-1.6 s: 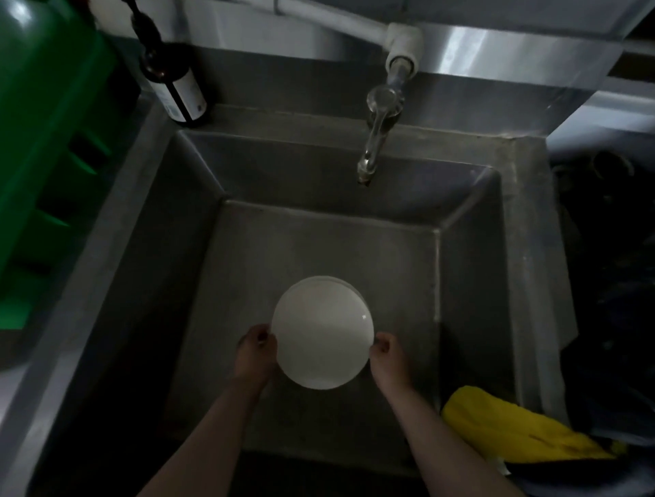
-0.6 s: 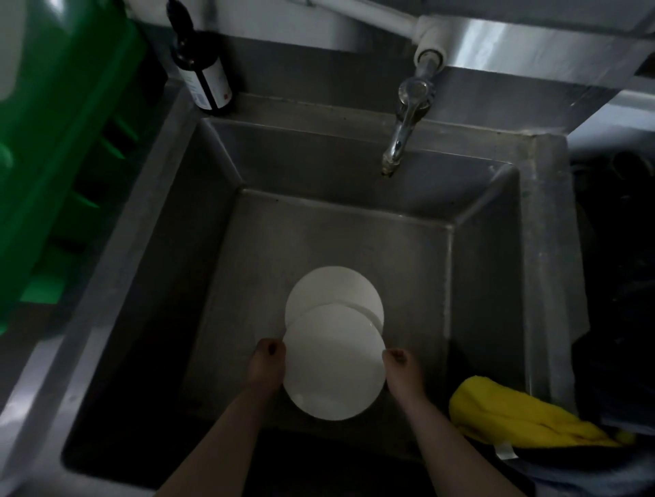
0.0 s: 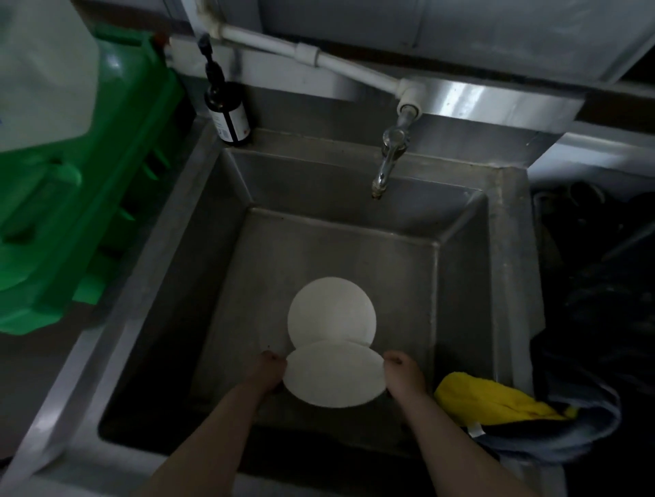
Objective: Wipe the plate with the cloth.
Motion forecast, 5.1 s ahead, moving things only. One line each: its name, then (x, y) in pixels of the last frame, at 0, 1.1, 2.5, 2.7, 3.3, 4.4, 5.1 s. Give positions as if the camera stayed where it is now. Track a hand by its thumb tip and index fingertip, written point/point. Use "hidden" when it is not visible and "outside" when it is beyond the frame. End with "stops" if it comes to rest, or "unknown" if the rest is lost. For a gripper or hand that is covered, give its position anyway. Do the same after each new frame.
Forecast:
white round plate: (335, 374) (344, 342) (390, 363) (397, 362) (387, 368) (359, 359) (364, 337)
yellow and grey cloth: (527, 415) (527, 415) (527, 415) (527, 415) (529, 410) (536, 408) (455, 374)
left hand: (285, 364)/(281, 372) (277, 348)/(274, 354) (333, 356)/(341, 308) (343, 361)/(342, 306) (338, 359)/(333, 309) (305, 362)/(296, 321) (312, 338)/(308, 284)
right hand: (385, 360)/(379, 355) (420, 339)/(413, 349) (462, 375)/(454, 366) (471, 377)/(460, 368) (484, 457)/(477, 424) (477, 421)/(465, 390) (472, 396)/(455, 367)

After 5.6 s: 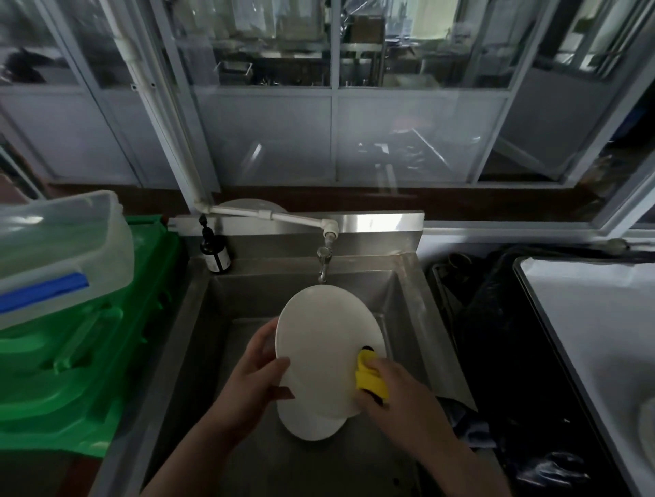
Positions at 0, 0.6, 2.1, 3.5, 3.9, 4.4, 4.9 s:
white round plate: (330, 350) (332, 363) (317, 364) (316, 366) (320, 360) (318, 358) (320, 346)
yellow and grey cloth: (375, 381) (377, 340) (356, 361) (345, 370) (325, 377) (340, 376) (361, 378)
left hand: (290, 359)/(285, 319) (298, 373)/(298, 326) (293, 369)/(299, 317) (300, 370)/(299, 319) (292, 371)/(294, 316) (297, 369)/(294, 318) (297, 365)/(290, 313)
right hand: (355, 387)/(362, 353) (368, 332)/(376, 319) (346, 295)/(349, 286) (321, 309)/(322, 298) (292, 339)/(291, 320) (315, 314)/(316, 305) (347, 326)/(350, 339)

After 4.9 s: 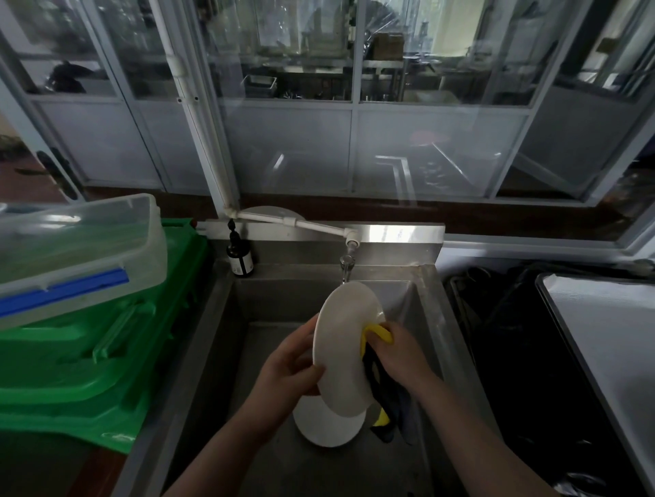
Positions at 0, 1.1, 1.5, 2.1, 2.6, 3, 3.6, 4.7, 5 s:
yellow and grey cloth: (385, 383) (360, 374) (355, 386) (370, 385) (396, 409) (405, 424) (374, 393) (374, 408) (396, 420)
left hand: (327, 365)/(320, 315) (330, 369)/(336, 318) (327, 370)/(333, 319) (328, 367)/(326, 321) (317, 361)/(311, 312) (328, 366)/(323, 317) (340, 367)/(338, 318) (319, 362)/(313, 313) (317, 361)/(314, 311)
right hand: (371, 332)/(373, 345) (344, 330)/(343, 319) (328, 345)/(327, 329) (343, 329)/(343, 320) (368, 356)/(369, 359) (373, 369)/(375, 372) (348, 339)/(348, 330) (342, 368)/(340, 358) (361, 378)/(357, 373)

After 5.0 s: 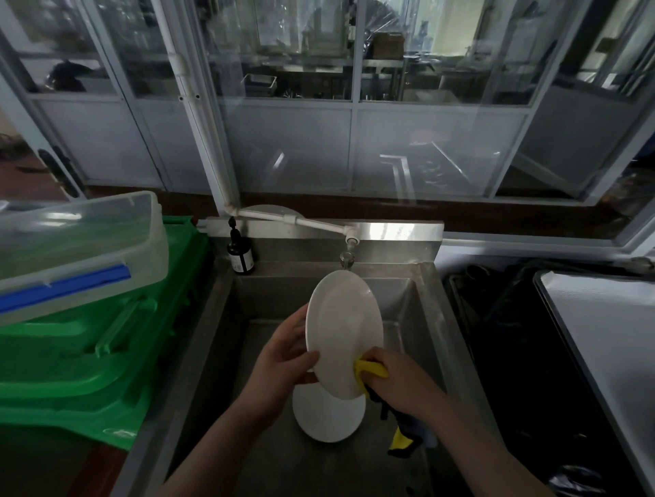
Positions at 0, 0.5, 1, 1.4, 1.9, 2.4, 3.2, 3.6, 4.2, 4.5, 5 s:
white round plate: (344, 334) (344, 342) (346, 353) (343, 339) (337, 331) (324, 323) (349, 333) (368, 340) (395, 352) (401, 355) (391, 351)
yellow and grey cloth: (395, 413) (359, 404) (351, 390) (353, 385) (351, 397) (358, 391) (430, 385) (460, 397) (473, 413) (471, 417) (467, 419)
left hand: (318, 355)/(314, 305) (320, 362)/(319, 310) (318, 366)/(319, 317) (317, 354)/(312, 309) (313, 346)/(302, 306) (296, 339)/(284, 303) (310, 341)/(306, 306) (330, 346)/(326, 311) (359, 356)/(357, 321) (366, 358)/(363, 323) (352, 355)/(352, 324)
right hand: (360, 372)/(357, 368) (333, 381)/(331, 367) (320, 339)/(319, 328) (329, 327)/(315, 334) (311, 368)/(315, 362) (334, 387)/(336, 374) (405, 357)/(410, 355) (450, 355)/(453, 357) (482, 403)/(478, 378) (476, 407)/(469, 384) (457, 359)/(452, 358)

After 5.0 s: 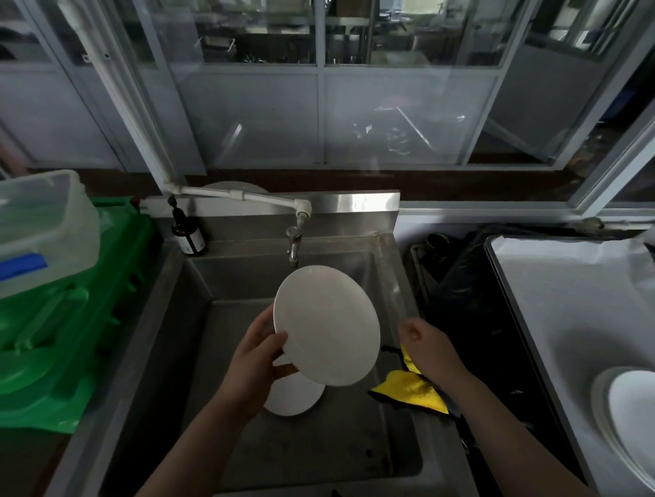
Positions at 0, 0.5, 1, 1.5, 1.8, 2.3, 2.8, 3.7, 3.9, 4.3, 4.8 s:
white round plate: (326, 326) (299, 326) (285, 320) (292, 305) (293, 307) (291, 329) (294, 327) (293, 337) (291, 339) (291, 342) (289, 346)
left hand: (285, 333)/(285, 301) (248, 333)/(257, 319) (225, 325)/(238, 323) (225, 316)/(238, 311) (216, 304)/(239, 316) (225, 313)/(235, 292) (235, 318)/(249, 306) (250, 312)/(265, 300) (250, 316)/(263, 304) (250, 319)/(263, 308) (248, 321)/(263, 312)
right hand: (400, 329)/(396, 328) (357, 319)/(355, 327) (342, 325)/(346, 332) (354, 306)/(346, 312) (355, 303)/(344, 309) (349, 321)/(348, 314) (351, 324)/(354, 317) (356, 343)/(360, 340) (386, 358)/(385, 352) (394, 388)/(411, 351) (416, 359)/(419, 346)

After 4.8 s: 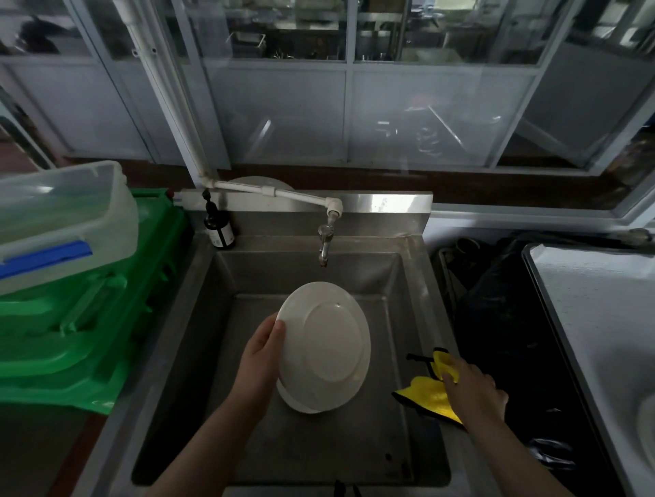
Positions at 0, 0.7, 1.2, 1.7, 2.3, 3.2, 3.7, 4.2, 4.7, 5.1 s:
white round plate: (323, 346) (320, 346) (314, 347) (310, 345) (314, 358) (324, 345) (327, 340) (322, 343) stops
yellow and grey cloth: (438, 390) (422, 395) (360, 369) (355, 381) (303, 319) (362, 380) (347, 416) (342, 369) (300, 342) (305, 336)
left hand: (284, 319)/(297, 311) (277, 320)/(290, 308) (273, 319)/(288, 308) (276, 318)/(293, 306) (290, 325)/(307, 314) (292, 326)/(305, 306) (297, 327)/(310, 309) (298, 329)/(312, 311) (295, 326)/(310, 313) (290, 324)/(308, 311)
right hand: (447, 368)/(449, 355) (422, 344)/(418, 341) (378, 306)/(379, 317) (369, 300)/(365, 302) (312, 307)/(310, 297) (375, 307)/(376, 312) (371, 331)/(366, 343) (356, 293)/(358, 293) (307, 312)/(308, 313) (314, 314)/(315, 313)

